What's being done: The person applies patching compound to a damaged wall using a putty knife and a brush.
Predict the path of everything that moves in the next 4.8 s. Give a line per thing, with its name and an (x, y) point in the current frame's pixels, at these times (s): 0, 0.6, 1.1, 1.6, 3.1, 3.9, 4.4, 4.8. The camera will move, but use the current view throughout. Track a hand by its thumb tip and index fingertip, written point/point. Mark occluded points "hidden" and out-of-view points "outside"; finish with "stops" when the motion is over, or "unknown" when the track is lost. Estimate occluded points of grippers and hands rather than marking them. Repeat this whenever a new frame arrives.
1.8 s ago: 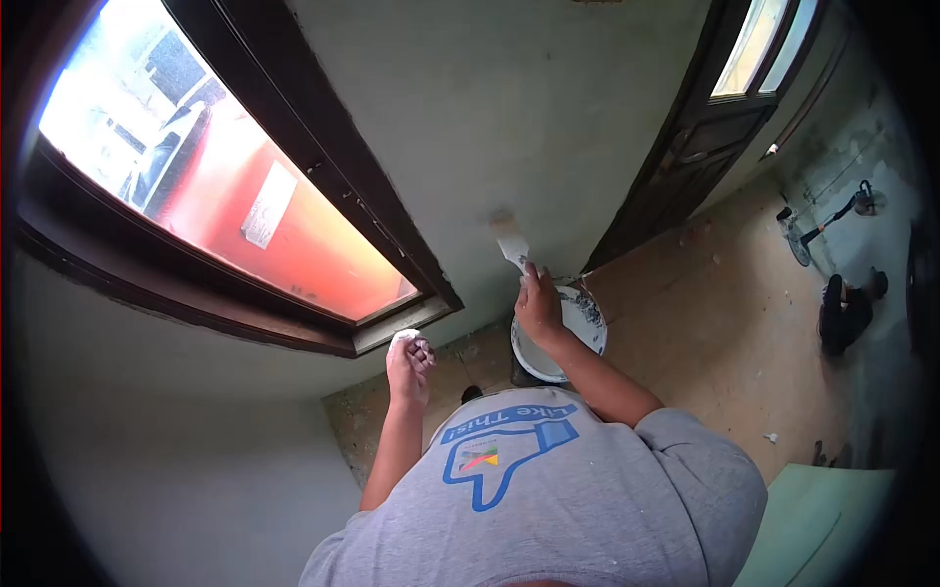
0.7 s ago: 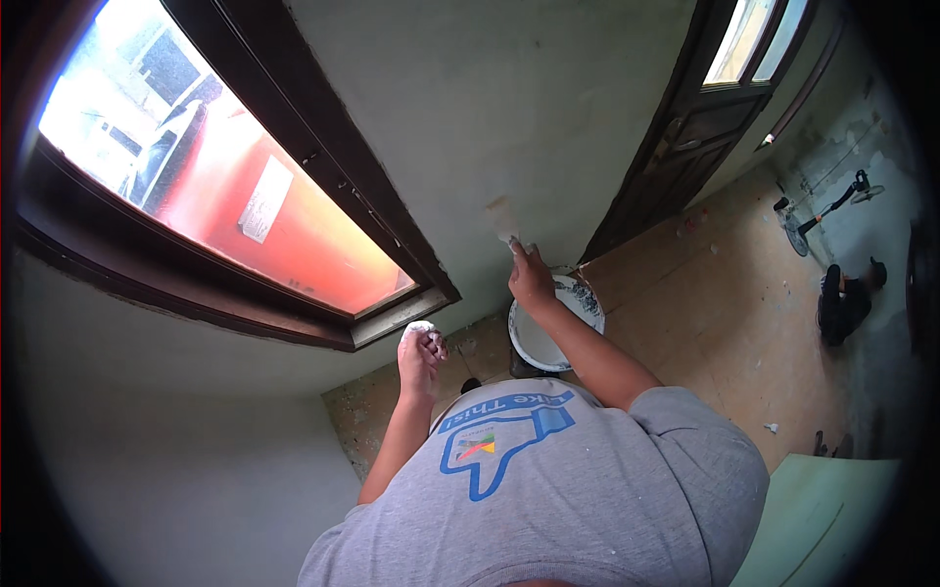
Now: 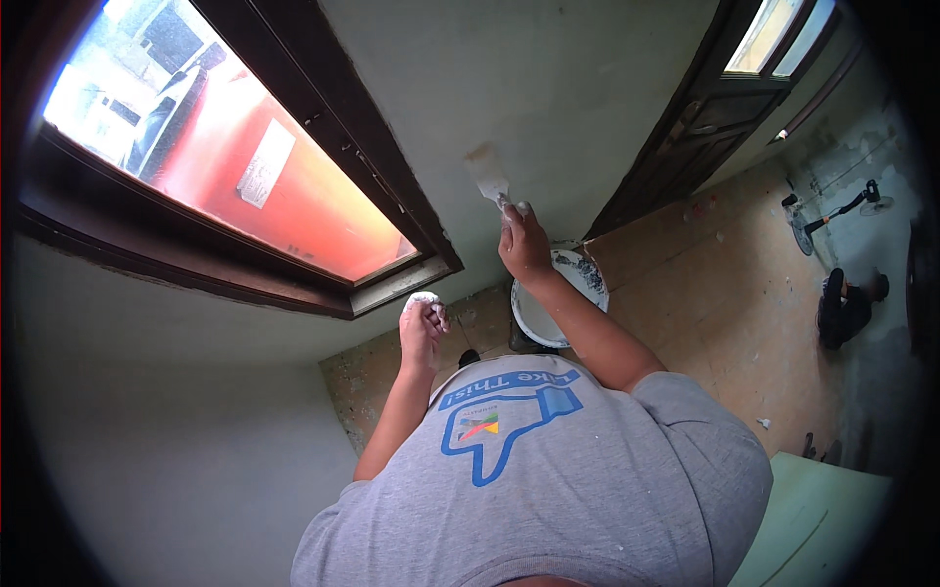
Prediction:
paint-covered flat brush: (495, 188) (506, 232) (521, 220) (495, 233) (503, 223) (514, 239) (568, 300) (569, 315)
small crumpled white rag: (423, 299) (421, 302) (419, 300) (418, 305) (419, 307) (427, 303) (437, 346) (424, 360)
left hand: (422, 299)/(432, 301) (421, 302)/(430, 302) (422, 301)/(429, 301) (418, 305)/(427, 304) (417, 309)/(426, 309) (426, 302)/(435, 303) (438, 332)/(443, 339) (435, 356)/(434, 364)
right hand: (509, 226)/(507, 201) (520, 260)/(517, 239) (529, 248)/(523, 223) (506, 257)/(505, 240) (509, 252)/(504, 228) (529, 266)/(523, 240) (580, 317)/(589, 293) (578, 318)/(580, 316)

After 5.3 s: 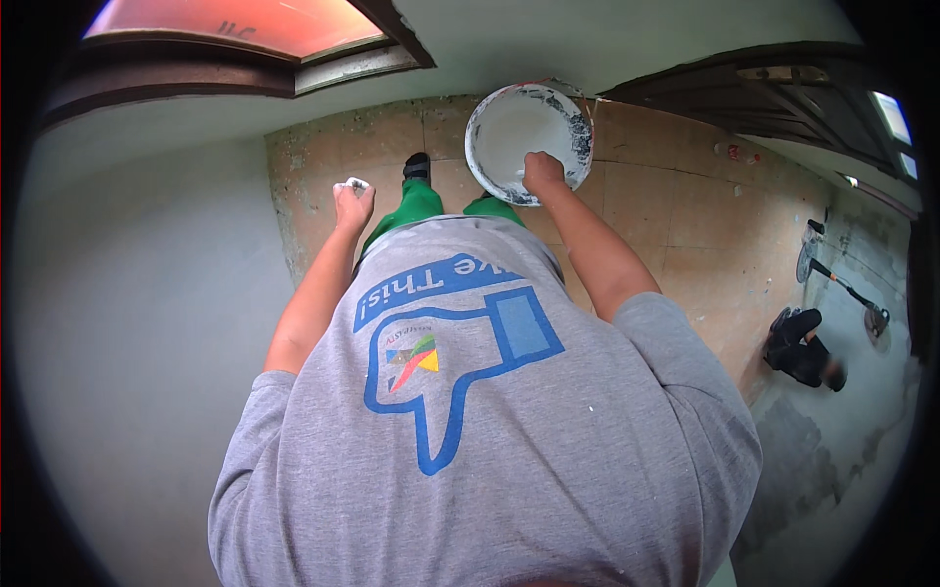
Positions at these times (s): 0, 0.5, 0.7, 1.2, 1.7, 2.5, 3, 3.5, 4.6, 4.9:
paint-covered flat brush: (521, 176) (513, 168) (511, 150) (510, 163) (555, 192) (738, 80) (768, 36) (764, 51) (773, 64) (795, 51)
small crumpled white rag: (355, 185) (357, 189) (360, 192) (341, 227) (379, 227) (505, 126) (623, 106) (667, 114) (661, 121) (669, 119)
left hand: (369, 188)/(360, 187) (372, 194)/(365, 194) (375, 197)/(369, 197) (355, 225)/(352, 226) (392, 226)/(385, 227) (520, 129)/(523, 128) (628, 108)/(634, 112) (672, 120)/(677, 126) (666, 124)/(671, 130) (674, 124)/(678, 132)
right hand: (531, 173)/(530, 168) (518, 164)/(527, 157) (515, 152)/(527, 147) (514, 166)/(523, 156) (568, 203)/(563, 209) (736, 105)/(730, 103) (769, 60)/(755, 68) (765, 76)/(754, 81) (778, 83)/(762, 81) (801, 71)/(778, 72)

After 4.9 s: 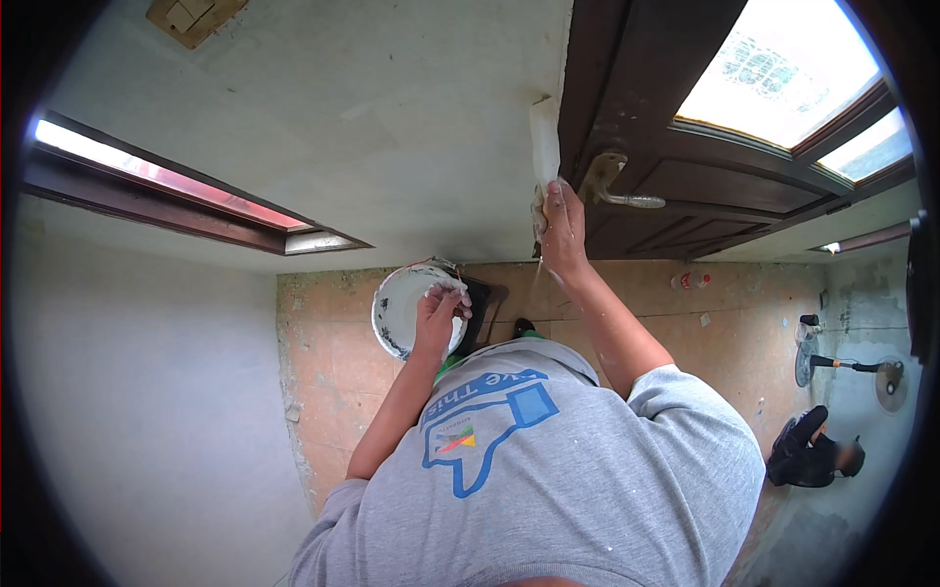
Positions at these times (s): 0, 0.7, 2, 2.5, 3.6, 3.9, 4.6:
paint-covered flat brush: (546, 164) (553, 164) (534, 169) (532, 163) (507, 187) (490, 185) (473, 234)
small crumpled white rag: (448, 286) (448, 284) (454, 287) (450, 291) (412, 279) (399, 286) (361, 281)
left hand: (455, 289)/(461, 296) (455, 288)/(460, 293) (459, 291)/(465, 297) (455, 295)/(461, 300) (424, 284)/(429, 286) (411, 290)/(417, 291) (370, 283)/(374, 287)
right hand: (552, 183)/(536, 200) (565, 186)/(537, 204) (527, 190)/(527, 204) (531, 188)/(528, 205) (510, 214)/(504, 227) (493, 204)/(491, 218) (475, 242)/(473, 255)

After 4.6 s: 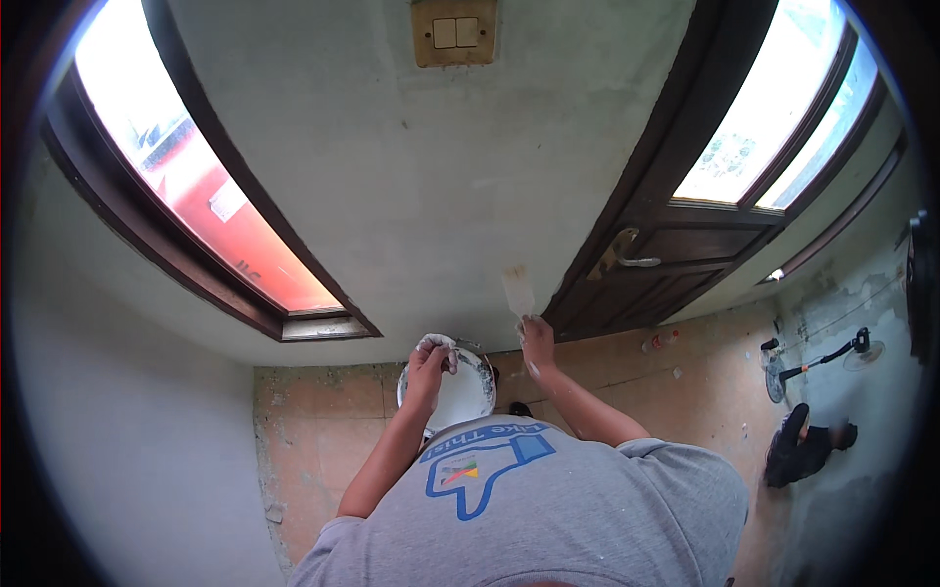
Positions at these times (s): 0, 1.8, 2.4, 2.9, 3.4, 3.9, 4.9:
paint-covered flat brush: (521, 302) (568, 259) (573, 241) (568, 275) (567, 242) (558, 265) (577, 236)
small crumpled white rag: (436, 342) (476, 351) (481, 348) (479, 353) stops
left hand: (445, 344)/(449, 347) (481, 353)/(486, 356) (488, 352)/(493, 355) (484, 355)/(489, 360) stops
right hand: (524, 309)/(522, 320) (570, 270)/(564, 283) (575, 256)/(569, 269) (571, 288)/(568, 303) (569, 254)/(564, 271) (558, 276)/(555, 293) (572, 256)/(576, 257)

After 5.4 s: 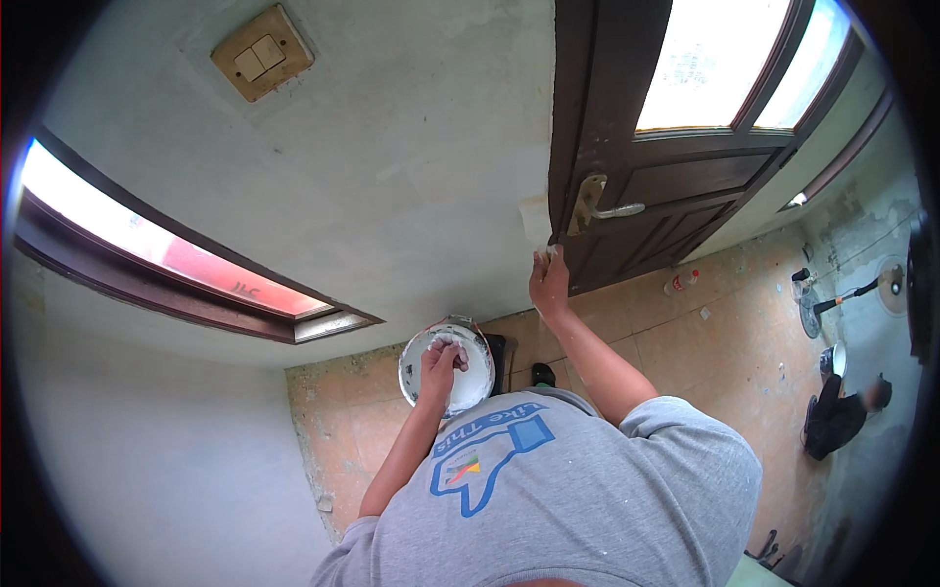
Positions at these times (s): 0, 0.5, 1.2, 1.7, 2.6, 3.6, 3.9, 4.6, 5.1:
paint-covered flat brush: (539, 233) (528, 205) (529, 250) (494, 324) (476, 377) (465, 341) (479, 277) (494, 220) (501, 227)
small crumpled white rag: (446, 342) (443, 342) (445, 342) (418, 344) (409, 421) (367, 389) (392, 380) (350, 370) (360, 362)
left hand: (453, 343)/(458, 349) (450, 345)/(456, 349) (452, 345)/(456, 352) (414, 341)/(426, 344) (404, 413)/(412, 415) (365, 386)/(372, 393) (391, 372)/(383, 380) (362, 361)/(360, 381) (371, 369)/(372, 370)
right hand: (540, 253)/(548, 248) (531, 234)/(534, 223) (532, 281)/(537, 259) (506, 341)/(508, 309) (473, 373)/(474, 377) (479, 350)/(479, 352) (483, 297)/(482, 298) (501, 248)/(505, 249) (507, 251)/(513, 252)

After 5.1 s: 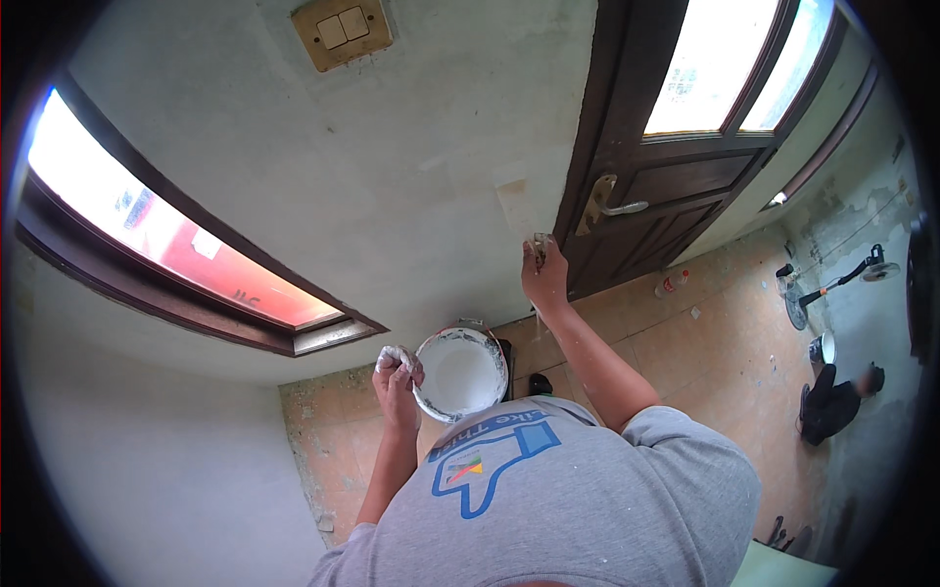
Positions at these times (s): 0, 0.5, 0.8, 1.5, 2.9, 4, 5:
paint-covered flat brush: (523, 223) (529, 211) (520, 214) (538, 218) (522, 249) (488, 212) (497, 253)
small crumpled white rag: (394, 357) (406, 360) (409, 360) (414, 355) (416, 356) (405, 362) (409, 362)
left hand: (407, 363)/(407, 365) (415, 367)/(416, 368) (418, 365)/(419, 368) (422, 362)/(425, 365) (427, 363)/(428, 367) (416, 366)/(418, 370) (420, 368)/(422, 373)
right hand: (530, 245)/(534, 246) (533, 239)/(537, 225) (527, 240)/(531, 227) (543, 247)/(545, 237) (529, 275)/(536, 254) (490, 234)/(491, 239) (497, 268)/(501, 280)

